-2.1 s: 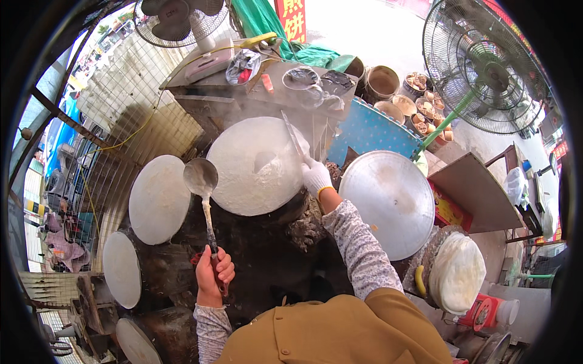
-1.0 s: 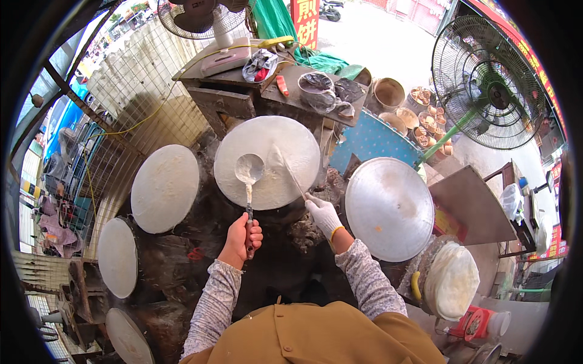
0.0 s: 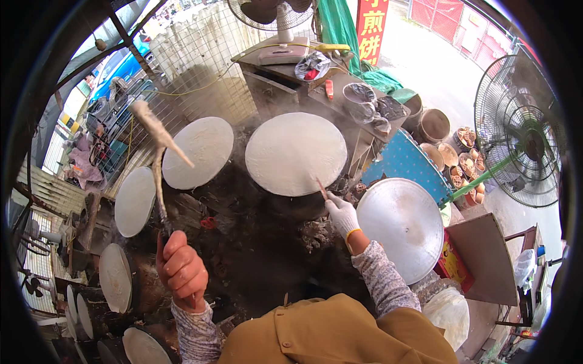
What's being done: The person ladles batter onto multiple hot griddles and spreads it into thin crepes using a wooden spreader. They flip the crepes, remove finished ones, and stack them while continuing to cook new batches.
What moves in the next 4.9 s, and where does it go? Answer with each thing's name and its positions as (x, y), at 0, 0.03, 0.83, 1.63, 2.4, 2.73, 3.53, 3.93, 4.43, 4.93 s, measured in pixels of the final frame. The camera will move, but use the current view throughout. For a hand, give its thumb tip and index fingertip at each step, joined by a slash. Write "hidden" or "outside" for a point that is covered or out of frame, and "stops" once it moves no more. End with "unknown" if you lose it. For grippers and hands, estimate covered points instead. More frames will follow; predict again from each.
metal ladle with dark handle: (159, 182) (139, 197) outside outside outside outside outside outside outside outside
long flat wooden spreader: (322, 188) (324, 186) (266, 205) outside outside outside outside outside outside (249, 331)
left hand: (160, 235)/(166, 256) (150, 252)/(157, 272) outside outside outside outside outside outside outside outside
right hand: (329, 201)/(329, 194) (331, 201)/(331, 194) (283, 237)/(282, 224) outside outside outside outside outside outside (302, 328)/(290, 326)

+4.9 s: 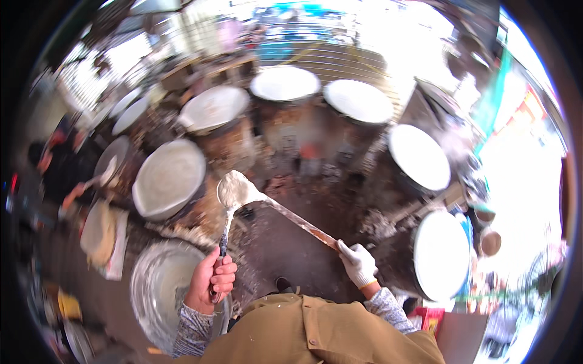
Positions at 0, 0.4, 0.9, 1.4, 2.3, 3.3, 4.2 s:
metal ladle with dark handle: (227, 227) (432, 235) (451, 271) (468, 213) (430, 221) (424, 228) (410, 227)
long flat wooden spreader: (302, 224) (442, 280) (440, 306) (447, 285) (453, 284) (438, 259) (435, 266)
left hand: (216, 247)/(222, 262) (410, 240)/(404, 259) (438, 274)/(429, 277) (449, 228)/(444, 229) (410, 223)/(405, 235) (405, 233)/(403, 245) (393, 236)/(392, 249)
right hand: (342, 256)/(339, 245) (414, 310)/(424, 302) (411, 322)/(420, 319) (422, 300)/(432, 299) (436, 295)/(437, 294) (436, 280)/(435, 279) (443, 290)/(439, 288)

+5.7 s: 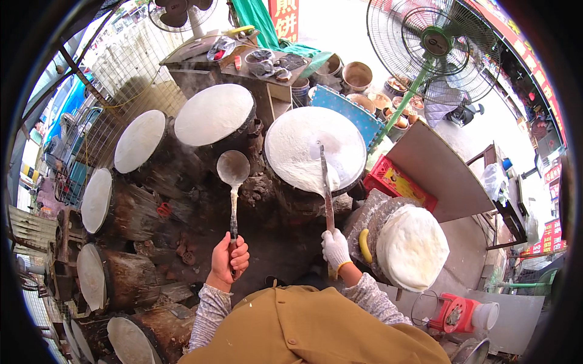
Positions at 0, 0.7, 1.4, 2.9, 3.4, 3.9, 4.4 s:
metal ladle with dark handle: (234, 205) (245, 202) (266, 193) (279, 196) (276, 184) (301, 176) (164, 238)
long flat wooden spreader: (326, 189) (314, 192) (353, 155) (321, 153) (339, 172) (306, 170) (312, 186)
left hand: (229, 230)/(237, 243) (236, 228)/(245, 241) (260, 221)/(269, 232) (270, 219)/(278, 231) (271, 202)/(280, 212) (301, 183)/(312, 189) (186, 280)/(199, 294)
right hand: (323, 232)/(322, 235) (328, 228)/(327, 236) (374, 182)/(374, 191) (342, 180)/(341, 176) (358, 203)/(357, 196) (334, 210)/(328, 208) (345, 208)/(343, 199)

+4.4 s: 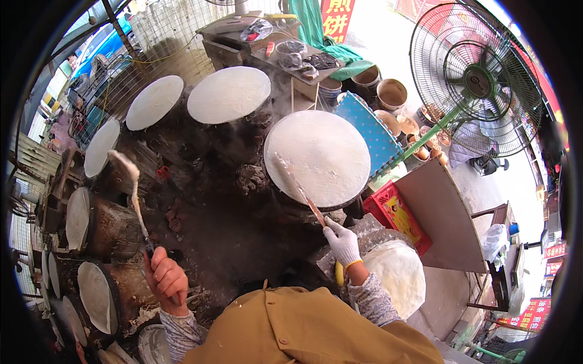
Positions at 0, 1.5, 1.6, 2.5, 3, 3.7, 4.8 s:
metal ladle with dark handle: (137, 207) (216, 353) (217, 352) (221, 352) (220, 349) (212, 351) (199, 348)
long flat wooden spreader: (302, 193) (103, 241) (100, 238) (85, 237) (78, 218) (79, 265) (127, 349)
left hand: (146, 251)/(153, 268) (214, 347)/(216, 349) (216, 346)/(218, 348) (217, 338)/(217, 338) (218, 337)/(218, 336) (213, 339)/(209, 336) (192, 326)/(194, 325)
right hand: (328, 226)/(329, 216) (126, 250)/(127, 250) (120, 243)/(120, 241) (99, 227)/(97, 226) (90, 214)/(91, 213) (84, 253)/(88, 256) (126, 322)/(132, 328)

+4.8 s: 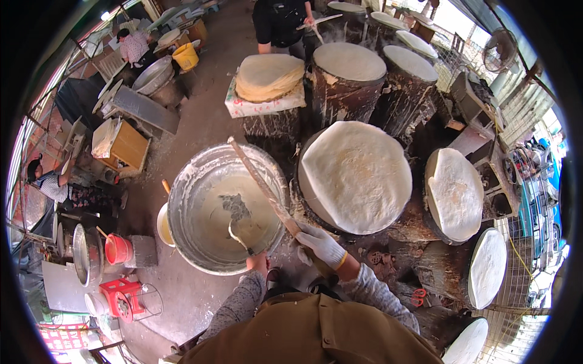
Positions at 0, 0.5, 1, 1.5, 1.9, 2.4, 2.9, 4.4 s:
long flat wooden spreader: (267, 191) (380, 192) (379, 197) (376, 193) (368, 190) (360, 187) (268, 226) (462, 218)
left hand: (265, 251)/(264, 256) (263, 250)/(262, 254) (262, 250)/(261, 254) (265, 250)/(263, 255) (264, 249)/(263, 255) (263, 249)/(263, 254) (269, 250)/(269, 255) (250, 244)/(248, 249)
right hand: (299, 235)/(290, 226) (394, 245)/(386, 232) (391, 245)/(394, 228) (387, 235)/(390, 221) (380, 236)/(382, 221) (375, 231)/(375, 220) (290, 251)/(284, 256) (452, 255)/(459, 247)

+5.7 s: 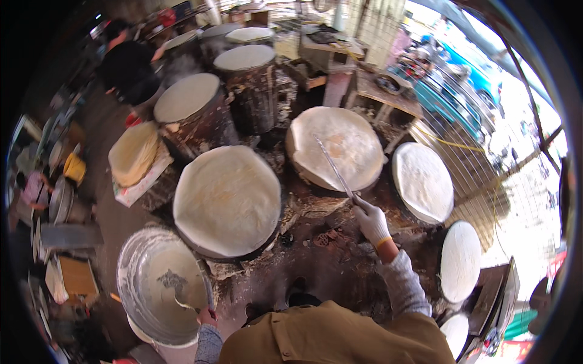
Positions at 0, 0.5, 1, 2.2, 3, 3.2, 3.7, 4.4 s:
metal ladle with dark handle: (187, 307) (181, 304) (207, 276) (216, 282) (215, 282) (215, 281) (213, 277) (213, 277)
long flat wooden spreader: (337, 172) (160, 305) (200, 273) (210, 271) (212, 263) (212, 260) (209, 256) (210, 253)
yellow plastic scraper: hidden hidden (165, 336) (151, 261) (179, 240) (207, 260) (167, 250) (168, 282)
left hand: (204, 303)/(208, 309) (200, 322)/(209, 321) (149, 333)/(148, 335) (149, 265)/(149, 266) (174, 244)/(174, 243) (203, 263)/(203, 264) (165, 257)/(164, 257) (164, 287)/(165, 289)
right hand: (356, 208)/(357, 196) (197, 315)/(205, 311) (220, 295)/(225, 293) (223, 302)/(223, 303) (217, 301)/(219, 304) stops

